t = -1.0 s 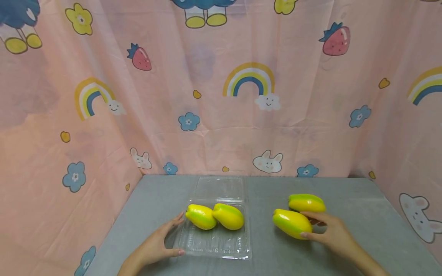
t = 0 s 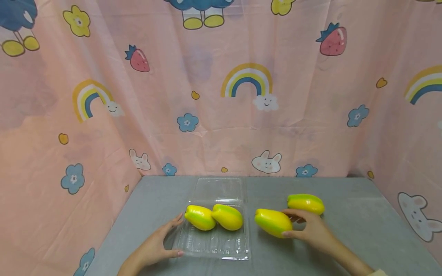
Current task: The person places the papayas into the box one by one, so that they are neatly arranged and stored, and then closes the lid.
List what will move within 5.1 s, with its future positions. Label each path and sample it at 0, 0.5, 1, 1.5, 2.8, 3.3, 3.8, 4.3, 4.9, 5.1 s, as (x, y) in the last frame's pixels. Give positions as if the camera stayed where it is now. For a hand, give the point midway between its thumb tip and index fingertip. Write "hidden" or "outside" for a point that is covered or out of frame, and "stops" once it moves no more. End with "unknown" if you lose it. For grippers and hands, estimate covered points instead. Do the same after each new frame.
yellow-green papaya: (274, 223) (266, 223) (258, 221) (246, 223) (223, 225) (212, 230) (205, 234) (202, 234) (199, 235) (197, 235)
right hand: (286, 219) (278, 219) (270, 219) (258, 220) (235, 223) (226, 227) (219, 232) (214, 231) (212, 235) (210, 234)

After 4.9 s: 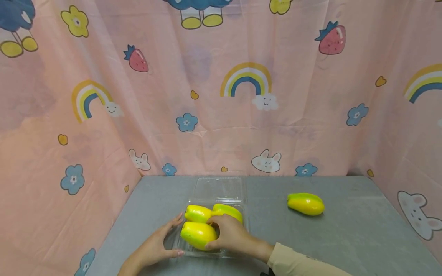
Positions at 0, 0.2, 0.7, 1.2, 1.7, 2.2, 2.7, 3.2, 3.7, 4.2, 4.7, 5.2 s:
right hand: (212, 235) (210, 234) (208, 234) (206, 236) (206, 236) (205, 236) (208, 237) (209, 237) (210, 236) (217, 233) (233, 229) (254, 220)

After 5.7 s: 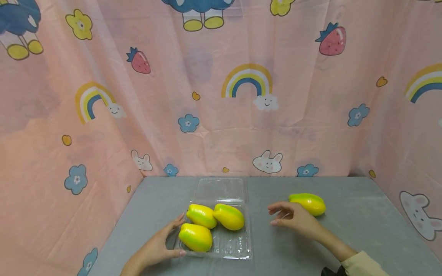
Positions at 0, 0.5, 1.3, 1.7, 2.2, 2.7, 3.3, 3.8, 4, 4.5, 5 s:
right hand: (275, 214) (296, 205) (316, 196) (319, 196) (318, 198) (317, 200) (322, 202) (324, 203) (324, 203) (321, 202) (315, 204)

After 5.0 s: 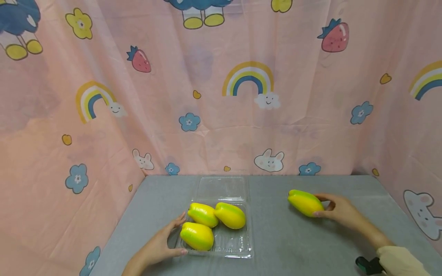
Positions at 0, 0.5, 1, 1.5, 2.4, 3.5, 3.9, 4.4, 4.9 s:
yellow-green papaya: (306, 203) (297, 207) (285, 210) (277, 212) (261, 214) (233, 224) (230, 225) (230, 230) (228, 233)
right hand: (317, 203) (307, 206) (297, 209) (289, 211) (272, 213) (245, 221) (243, 225) (242, 229) (241, 232)

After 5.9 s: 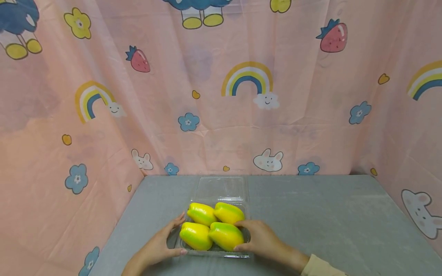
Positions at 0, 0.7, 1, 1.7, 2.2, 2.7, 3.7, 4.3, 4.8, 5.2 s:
left hand: (194, 231) (194, 231) (194, 231) (194, 231) (193, 228) (189, 224) (182, 202) (183, 204) unknown
right hand: (239, 236) (239, 237) (238, 236) (239, 234) (243, 227) (262, 210) (298, 196) (304, 198) stops

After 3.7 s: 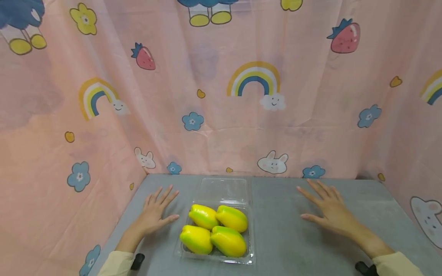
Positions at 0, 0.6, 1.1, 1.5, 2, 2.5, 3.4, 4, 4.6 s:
right hand: (304, 200) (310, 202) (310, 203) (308, 203) (285, 197) (262, 185) (256, 186) (256, 180) (257, 178)

